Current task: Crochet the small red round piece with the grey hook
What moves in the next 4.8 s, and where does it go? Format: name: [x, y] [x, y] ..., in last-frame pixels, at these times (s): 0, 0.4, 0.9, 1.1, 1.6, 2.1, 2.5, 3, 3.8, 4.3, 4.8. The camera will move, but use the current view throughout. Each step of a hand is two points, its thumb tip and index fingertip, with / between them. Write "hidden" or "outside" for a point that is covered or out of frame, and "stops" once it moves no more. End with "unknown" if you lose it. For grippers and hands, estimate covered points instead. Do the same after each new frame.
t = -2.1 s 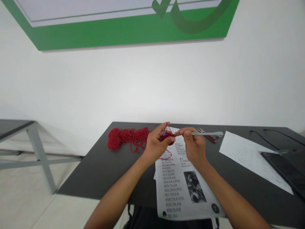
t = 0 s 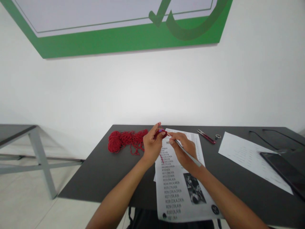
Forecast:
grey crochet hook: [184, 149] [189, 139] [182, 153] [184, 155] [187, 150] [190, 148] [188, 145] [189, 143] [190, 137] [197, 137] [196, 144]
small red round crochet piece: [161, 134] [166, 136] [167, 137] [169, 136] [167, 139] [163, 139] [162, 138] [161, 137] [169, 140] stops
left hand: [163, 132]/[161, 123] [170, 135]/[166, 127] [171, 139]/[169, 128] [173, 137]/[173, 131] [169, 134]/[169, 128] [164, 135]/[167, 127] [161, 134]/[166, 128] [160, 134]/[167, 130] [176, 141]/[170, 129] [175, 140]/[170, 129] [173, 140]/[171, 128]
right hand: [169, 141]/[168, 141] [181, 130]/[177, 138] [171, 140]/[168, 138] [172, 141]/[169, 138] [172, 141]/[172, 142] [174, 143]/[174, 143] [177, 140]/[175, 142] [179, 138]/[177, 142] [180, 134]/[178, 135] [182, 133]/[180, 136] [177, 139]/[175, 139]

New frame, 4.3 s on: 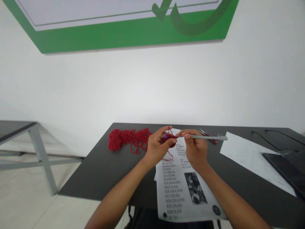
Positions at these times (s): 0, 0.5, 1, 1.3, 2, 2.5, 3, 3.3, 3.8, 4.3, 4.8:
grey crochet hook: [200, 137] [199, 144] [184, 159] [192, 150] [190, 138] [193, 146] [193, 147] [192, 149] [192, 146] [191, 146] [192, 136]
small red round crochet piece: [169, 139] [169, 139] [171, 138] [168, 138] [163, 134] [170, 138] [168, 138] [168, 138] [165, 137] [162, 135] [168, 139]
left hand: [177, 140]/[172, 128] [175, 139]/[172, 127] [177, 140]/[173, 127] [173, 134]/[170, 126] [166, 130]/[163, 122] [173, 138]/[172, 128] [171, 135]/[170, 129] [169, 136]/[168, 125] [167, 136]/[167, 125] [162, 132]/[166, 126] [173, 138]/[171, 128]
right hand: [185, 133]/[182, 136] [179, 139]/[177, 139] [174, 144]/[170, 138] [175, 143]/[171, 139] [181, 131]/[179, 136] [176, 137]/[173, 137] [174, 141]/[171, 141] [176, 141]/[172, 140] [179, 140]/[174, 141] [179, 141]/[176, 142] [185, 132]/[181, 135]

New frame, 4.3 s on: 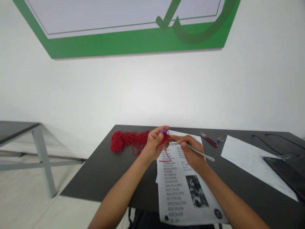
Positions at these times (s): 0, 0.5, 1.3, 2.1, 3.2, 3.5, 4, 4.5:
grey crochet hook: [192, 148] [193, 138] [198, 140] [188, 155] [194, 140] [195, 141] [190, 159] [191, 154]
small red round crochet piece: [164, 137] [170, 141] [170, 140] [173, 139] [167, 137] [172, 139] [173, 138] [168, 140]
left hand: [164, 134]/[168, 129] [175, 140]/[173, 130] [176, 139]/[172, 130] [175, 141]/[174, 130] [170, 135]/[167, 127] [173, 139]/[171, 129] [175, 137]/[175, 132] [169, 134]/[170, 128]
right hand: [181, 143]/[177, 145] [187, 134]/[183, 137] [184, 136]/[181, 137] [177, 145]/[173, 140] [183, 134]/[179, 139] [183, 136]/[178, 137] [175, 141]/[174, 139] [176, 144]/[173, 145]

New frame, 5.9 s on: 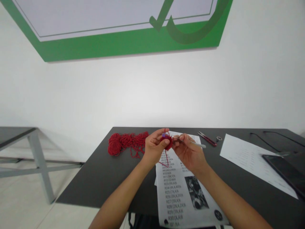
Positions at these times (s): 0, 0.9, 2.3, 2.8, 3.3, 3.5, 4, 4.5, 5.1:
grey crochet hook: [189, 142] [197, 140] [195, 158] [197, 157] [195, 156] [189, 161] [183, 162] [190, 155] [187, 156]
left hand: [170, 140]/[168, 131] [176, 141]/[170, 130] [173, 141]/[169, 130] [173, 140]/[168, 129] [172, 140]/[168, 130] [170, 141]/[168, 131] [174, 141]/[172, 132] [169, 140]/[167, 126] [162, 135]/[163, 125]
right hand: [184, 137]/[181, 140] [183, 136]/[180, 138] [177, 147]/[174, 143] [178, 146]/[175, 142] [177, 146]/[174, 142] [175, 148]/[171, 143] [173, 148]/[171, 141] [174, 147]/[169, 143] [172, 144]/[169, 143]

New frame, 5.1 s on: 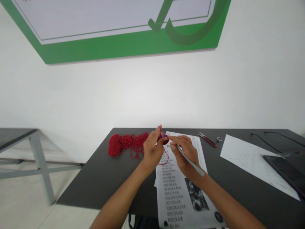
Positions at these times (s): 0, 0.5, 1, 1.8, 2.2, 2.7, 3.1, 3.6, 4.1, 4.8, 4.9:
grey crochet hook: [187, 157] [185, 157] [186, 158] [187, 156] [183, 157] [188, 152] [185, 154] [173, 160] [183, 156] [182, 167] [182, 168]
right hand: [171, 145]/[169, 144] [171, 145]/[167, 144] [172, 146]/[168, 144] [173, 145]/[170, 141] [171, 145]/[169, 145] [174, 143]/[170, 140] [171, 142]/[169, 140] [168, 148]/[162, 147] [170, 143]/[167, 142] [170, 149]/[166, 148] [170, 150]/[167, 147]

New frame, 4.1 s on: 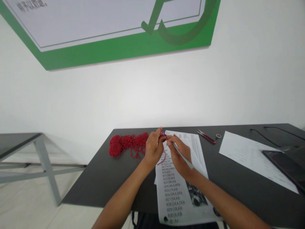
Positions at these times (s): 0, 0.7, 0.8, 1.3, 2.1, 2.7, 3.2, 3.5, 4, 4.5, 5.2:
grey crochet hook: [181, 154] [179, 164] [179, 165] [185, 159] [178, 163] [179, 167] [178, 164] [179, 168] [173, 150] [171, 152] [176, 154]
small red round crochet piece: [163, 137] [164, 139] [164, 139] [164, 140] [164, 140] [167, 142] [166, 141] [164, 141] [162, 146] [164, 147] [165, 146]
left hand: [161, 137]/[162, 128] [164, 139]/[158, 125] [164, 139]/[158, 125] [161, 137]/[158, 125] [163, 139]/[156, 125] [165, 141]/[154, 127] [165, 140]/[151, 125] [165, 140]/[153, 123] [161, 135]/[156, 120] [162, 144]/[155, 120] [164, 148]/[156, 120]
right hand: [168, 142]/[164, 141] [168, 148]/[163, 146] [168, 149]/[164, 146] [172, 147]/[168, 148] [167, 147]/[166, 147] [169, 150]/[168, 149] [168, 148]/[167, 147] [169, 149]/[165, 147] [167, 152]/[164, 152] [166, 155]/[164, 154] [168, 154]/[165, 155]

